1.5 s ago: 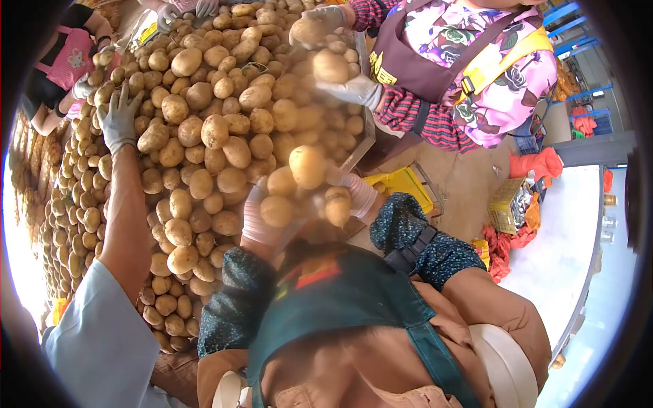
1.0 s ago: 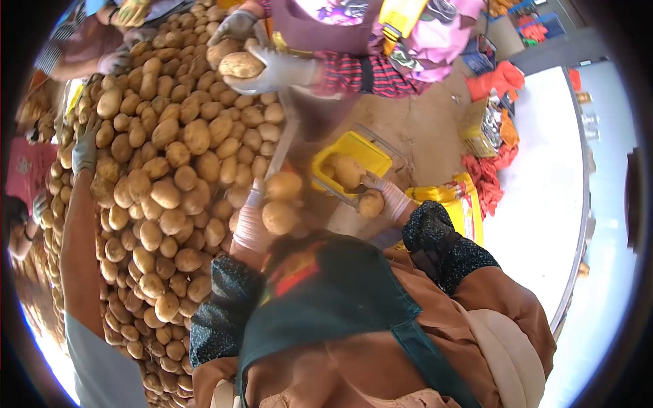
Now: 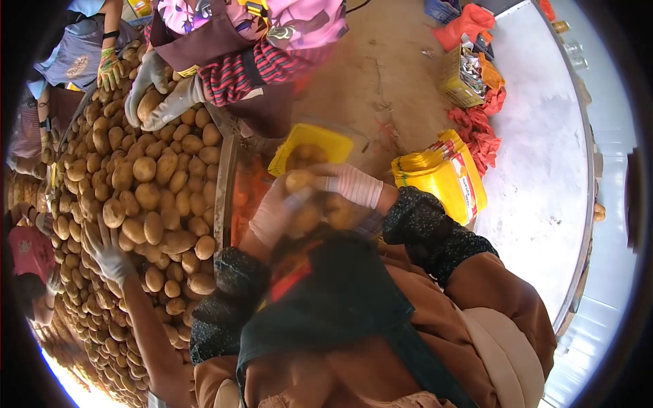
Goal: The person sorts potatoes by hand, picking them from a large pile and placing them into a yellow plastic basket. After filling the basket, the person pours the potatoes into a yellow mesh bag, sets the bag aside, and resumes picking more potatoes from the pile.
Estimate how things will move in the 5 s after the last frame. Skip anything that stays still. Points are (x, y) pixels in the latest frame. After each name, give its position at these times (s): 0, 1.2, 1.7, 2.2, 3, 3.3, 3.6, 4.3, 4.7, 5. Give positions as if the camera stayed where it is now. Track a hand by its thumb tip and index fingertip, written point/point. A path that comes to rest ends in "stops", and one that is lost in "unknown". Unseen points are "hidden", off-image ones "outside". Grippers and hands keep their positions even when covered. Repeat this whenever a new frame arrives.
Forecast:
small brown potato: (342, 212) (288, 200) (312, 159) hidden hidden hidden hidden hidden hidden hidden
round yellow potato: (300, 183) (247, 200) (260, 202) (271, 207) (235, 231) (229, 243) (227, 256) (210, 269) (210, 270) (203, 274)
round tan potato: (302, 219) (250, 238) (266, 236) (280, 241) (244, 273) (236, 285) (233, 295) (218, 308) stops
left hand: (307, 187)/(307, 172) (230, 205)/(266, 181) (251, 209)/(272, 190) (283, 216)/(267, 192) (246, 247)/(243, 215) (240, 258)/(232, 229) (238, 270)/(231, 243) (220, 287)/(214, 254) (220, 287)/(212, 254) (211, 290)/(211, 255)
right hand: (311, 186)/(301, 173) (288, 191)/(282, 174) (332, 152)/(330, 145) (353, 130)/(350, 123) (249, 227)/(236, 211) (240, 237)/(237, 226) (242, 247)/(245, 236) (216, 254)/(214, 250) (214, 258)/(213, 252) (212, 248)/(211, 248)

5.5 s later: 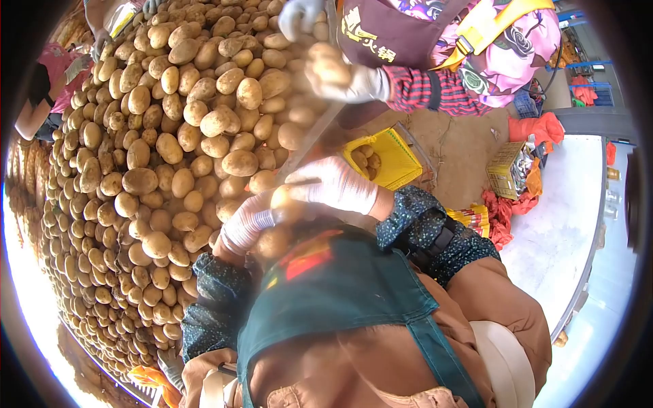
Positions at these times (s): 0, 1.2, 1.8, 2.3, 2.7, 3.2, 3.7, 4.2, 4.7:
round yellow potato: (289, 201) (299, 203) (364, 189) (373, 180) hidden hidden hidden hidden hidden
round tan potato: (272, 243) (282, 243) (312, 192) hidden hidden hidden hidden hidden hidden
pale oval potato: hidden hidden (240, 164) (240, 164) (214, 147) (186, 244) (191, 216) (196, 206) (167, 204)
tan oval potato: hidden hidden (263, 183) (263, 183) (263, 183) (233, 213) (226, 228) (217, 248) (200, 244)
left hand: (290, 213)/(304, 196) (300, 209)/(314, 196) (285, 170)/(308, 171) (332, 196)/(314, 161) (249, 161)/(218, 146) (155, 237)/(168, 223) (185, 251)/(192, 209) (186, 229)/(205, 202) (150, 218)/(187, 208)
right hand: (297, 192)/(293, 183) (307, 180)/(302, 174) (365, 178)/(353, 169) (375, 189)/(373, 170) (349, 158)/(351, 137) (243, 220)/(222, 199) (202, 234)/(185, 193) (184, 191)/(190, 184) (205, 211)/(203, 204)

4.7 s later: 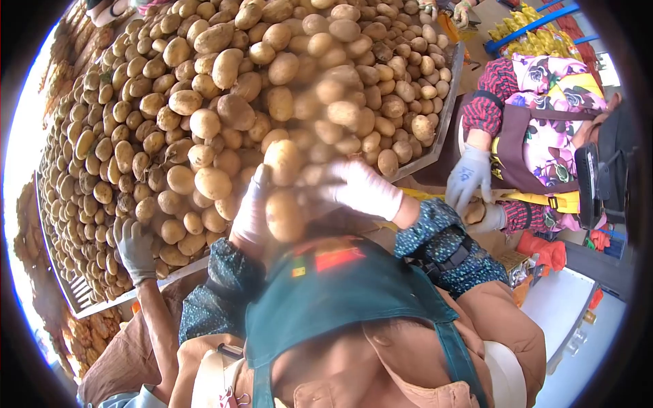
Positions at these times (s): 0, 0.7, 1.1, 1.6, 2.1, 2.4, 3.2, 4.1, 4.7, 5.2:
pale oval potato: (283, 161) (383, 210) (426, 248) hidden hidden hidden hidden hidden hidden hidden
tan oval potato: (285, 215) (347, 209) (399, 245) hidden hidden hidden hidden hidden hidden hidden
dirty brown potato: hidden hidden (291, 217) (275, 209) (311, 220) (329, 213) (319, 207) (307, 212) (306, 210) (314, 215)
left hand: (263, 164)/(304, 178) (352, 178)/(357, 161) (409, 220)/(407, 199) (292, 236)/(283, 206) (292, 214)/(303, 198) (303, 212)/(323, 206) (308, 209)/(322, 194) (296, 214)/(305, 193) (287, 199)/(316, 202) (297, 197)/(326, 209)
right hand: (315, 190)/(311, 181) (398, 202)/(376, 201) (439, 233)/(398, 216) (450, 221)/(441, 227) (360, 240)/(357, 200) (337, 225)/(329, 187) (328, 188)/(324, 184) (310, 202)/(310, 197) (308, 208)/(302, 193) (306, 216)/(321, 204)

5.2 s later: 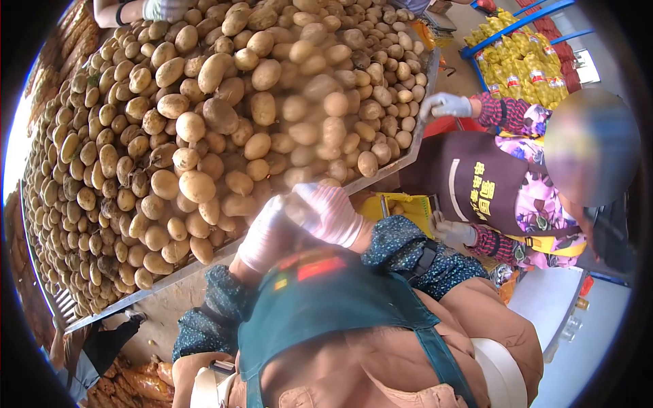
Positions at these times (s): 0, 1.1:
dirty brown potato: (296, 207) (309, 209)
left hand: (278, 190)/(307, 202) (316, 233)/(304, 191)
right hand: (288, 210)/(302, 198) (316, 192)/(307, 187)

